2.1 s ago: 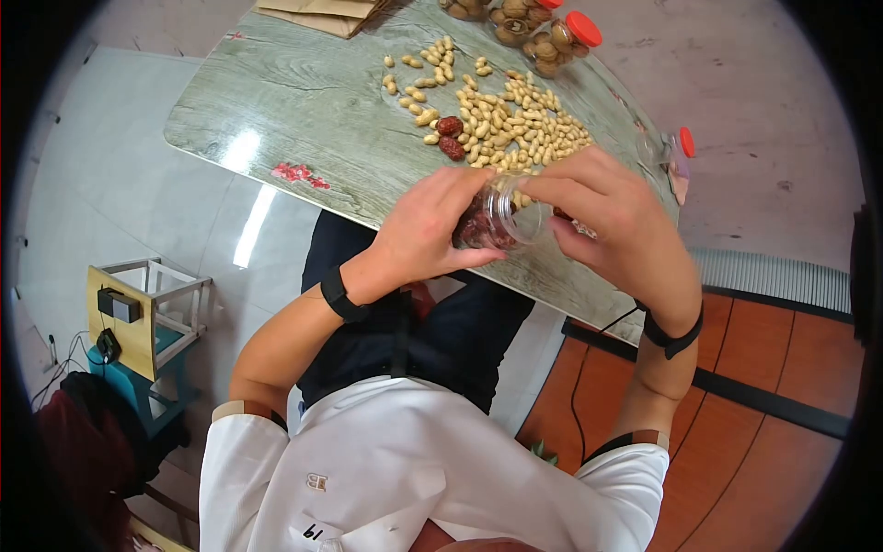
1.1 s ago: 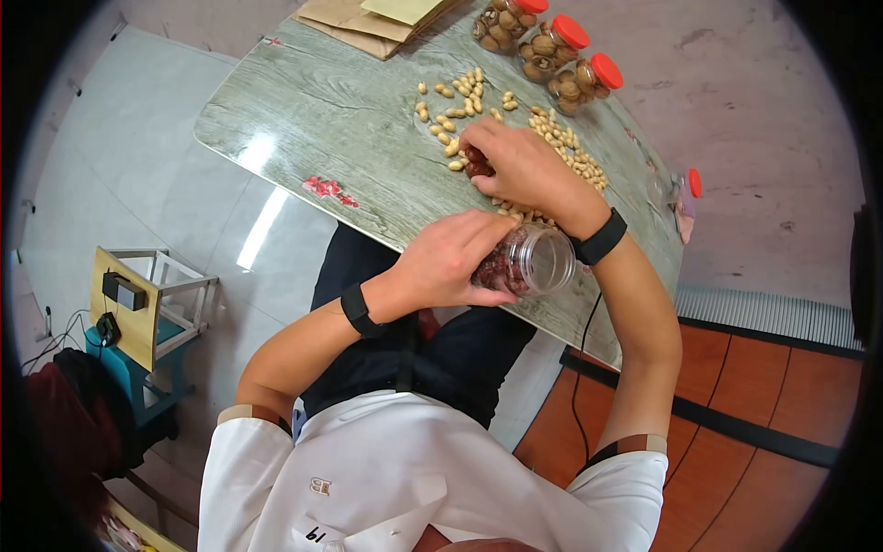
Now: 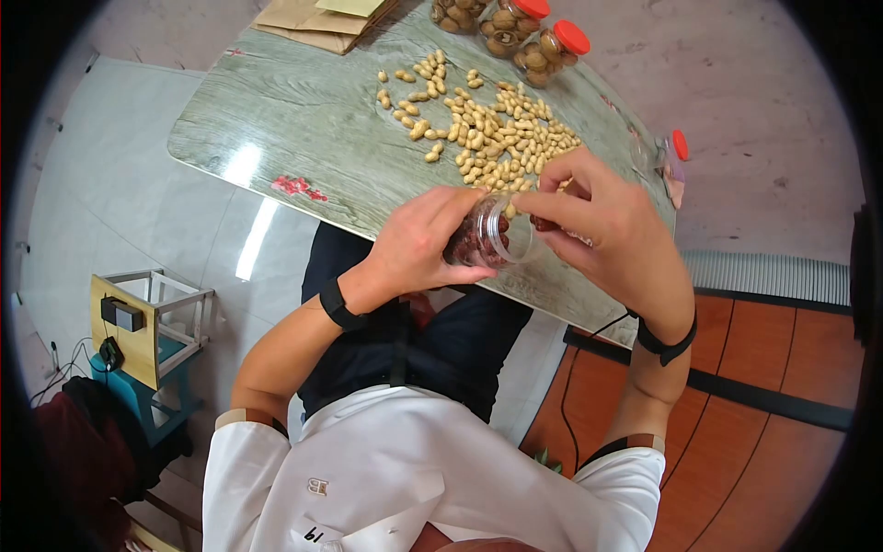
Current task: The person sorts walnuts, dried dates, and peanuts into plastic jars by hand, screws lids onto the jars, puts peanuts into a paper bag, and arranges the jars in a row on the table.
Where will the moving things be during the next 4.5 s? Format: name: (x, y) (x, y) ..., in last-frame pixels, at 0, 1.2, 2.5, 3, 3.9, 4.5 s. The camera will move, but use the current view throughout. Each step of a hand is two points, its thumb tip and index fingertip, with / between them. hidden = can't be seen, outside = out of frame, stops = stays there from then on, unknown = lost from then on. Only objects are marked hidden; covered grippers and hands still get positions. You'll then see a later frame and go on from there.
clear plastic jar of dried dates: (487, 232) (467, 219) (487, 221) stops
red jar lid: hidden (634, 262) (521, 213) (523, 212) (527, 219) (530, 214)
right hand: (545, 238)/(532, 210) (622, 259)/(636, 241) (539, 248)/(532, 202) (528, 253)/(529, 186) (537, 249)/(505, 191) (508, 258)/(518, 183)

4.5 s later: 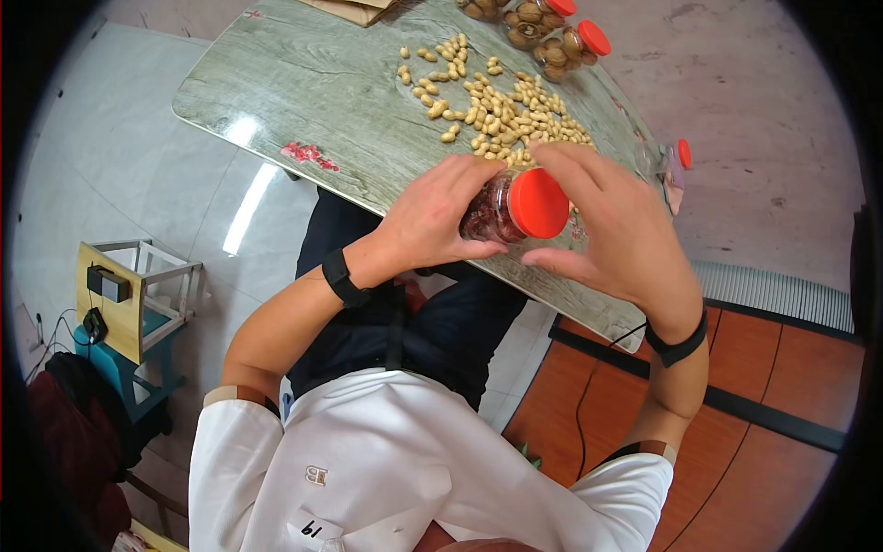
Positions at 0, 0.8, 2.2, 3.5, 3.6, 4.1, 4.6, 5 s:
clear plastic jar of dried dates: (501, 210) (499, 210) (605, 138) (593, 89) stops
red jar lid: (539, 204) (539, 205) (656, 134) (627, 78) stops
clear plastic jar: (661, 161) (661, 161) hidden (660, 160) (659, 160) (568, 234) (511, 250) (484, 191)
red jar lid: (684, 155) (684, 155) (684, 155) (680, 145) (682, 147) (632, 235) (584, 279) (645, 236)
left hand: (497, 245)/(503, 166) (499, 247)/(503, 167) (500, 246)/(511, 148) (488, 218)/(511, 178) (488, 218)/(511, 178) (535, 288)/(561, 184) (507, 272)/(540, 202) (495, 230)/(491, 139)
right hand: (529, 242)/(548, 168) (533, 245)/(546, 175) (627, 163)/(656, 94) (657, 143)/(675, 136) (660, 148)/(681, 139) (593, 261)/(635, 197) (558, 301)/(593, 246) (623, 235)/(646, 221)

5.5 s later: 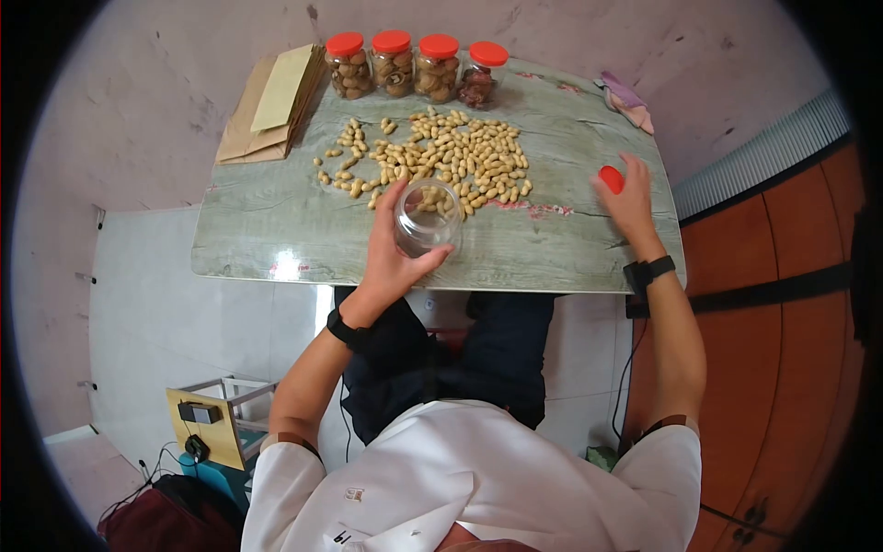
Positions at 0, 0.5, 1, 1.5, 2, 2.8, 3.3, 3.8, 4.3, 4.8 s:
clear plastic jar: (426, 219) (439, 201) (443, 197) (446, 195) (438, 202) stops
handful of peanuts: hidden hidden (485, 140) (479, 121) (417, 182) hidden hidden hidden hidden hidden
left hand: (446, 246)/(398, 174) (460, 234)/(413, 166) (462, 231)/(412, 162) (460, 231)/(411, 160) (459, 231)/(406, 160) (459, 229)/(405, 162) (436, 220)/(391, 164) (369, 150)/(357, 108) (373, 145)/(366, 134) (372, 139)/(367, 131)
right hand: (591, 181)/(619, 152) (478, 178)/(479, 134) (483, 151)/(479, 134) (473, 121)/(472, 111) (423, 183)/(411, 173) (376, 157)/(386, 150) (497, 162)/(490, 167) (547, 228)/(549, 234) (550, 229)/(557, 233) (552, 228)/(560, 232)

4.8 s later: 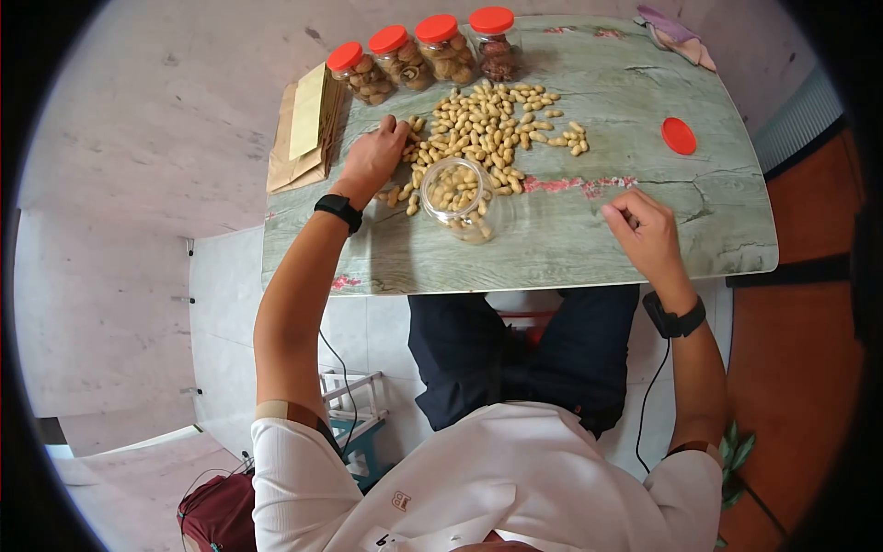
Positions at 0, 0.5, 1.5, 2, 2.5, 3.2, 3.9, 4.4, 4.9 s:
handful of peanuts: (407, 137) (371, 134) hidden hidden hidden hidden hidden hidden hidden
handful of peanuts: hidden hidden hidden hidden hidden hidden (391, 192) (400, 179) (402, 177)
left hand: (403, 140)/(396, 135) (364, 113)/(371, 117) (473, 181)/(434, 165) (492, 194)/(440, 163) (507, 226)/(462, 147) (504, 213)/(495, 153) (399, 211)/(391, 147) (395, 183)/(403, 162) (392, 174)/(402, 164)

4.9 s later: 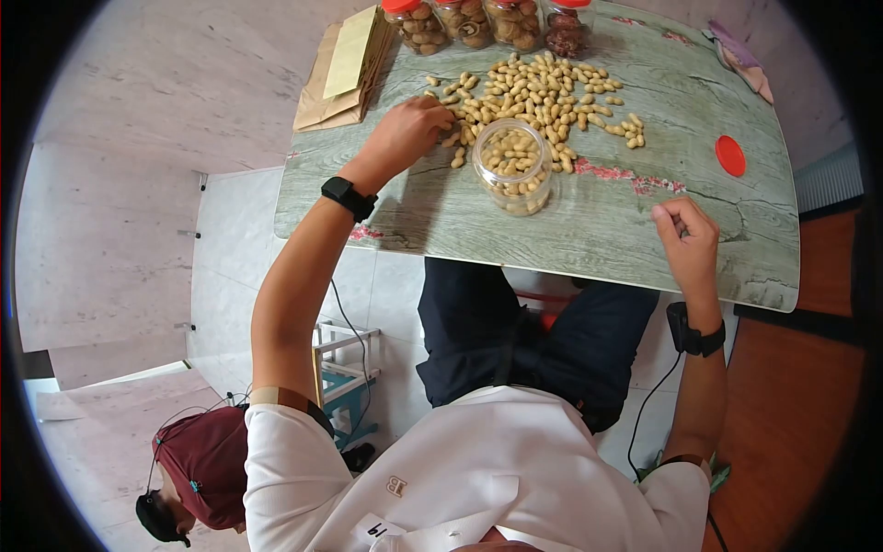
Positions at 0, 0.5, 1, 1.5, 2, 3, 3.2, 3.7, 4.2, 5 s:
handful of peanuts: (446, 132) (420, 117) (438, 128) (422, 127) (423, 125) (507, 156) (501, 157) hidden hidden hidden
left hand: (436, 127)/(448, 120) (431, 118)/(440, 112) (427, 127)/(450, 111) (423, 131)/(447, 112) (425, 125)/(443, 109) (491, 165)/(517, 145) (500, 157)/(530, 144) (450, 123)/(456, 64) (471, 124)/(491, 94) (457, 98)/(472, 86)

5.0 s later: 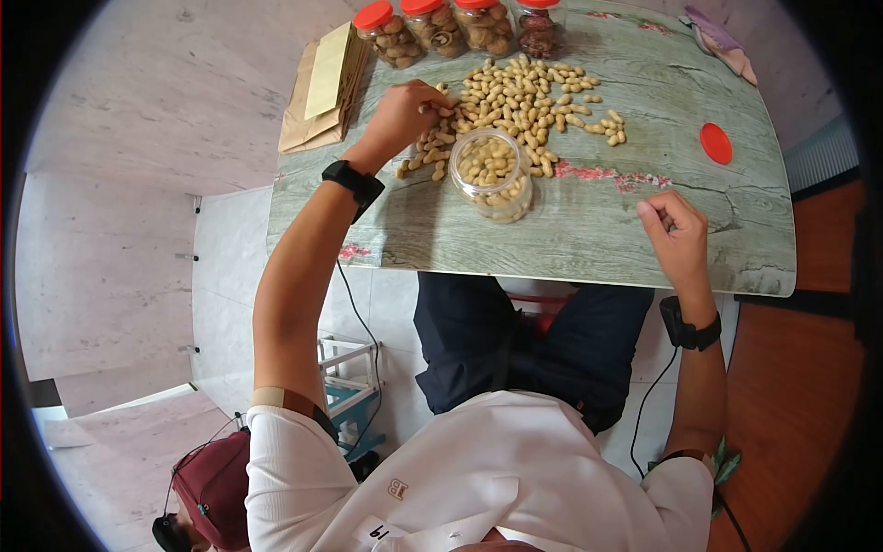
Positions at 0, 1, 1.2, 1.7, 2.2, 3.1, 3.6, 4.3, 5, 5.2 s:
handful of peanuts: (433, 109) (497, 162) (492, 164) hidden hidden hidden hidden hidden hidden hidden
handful of peanuts: hidden hidden hidden (440, 141) (431, 153) (440, 131) (442, 132) (414, 94) (491, 166) (486, 162)
left hand: (434, 110)/(449, 96) (482, 170)/(507, 151) (480, 166)/(505, 154) (441, 142)/(470, 124) (450, 177)/(433, 117) (433, 133)/(441, 120) (436, 141)/(446, 122) (409, 95)/(419, 81) (481, 163)/(496, 151) (477, 162)/(497, 148)

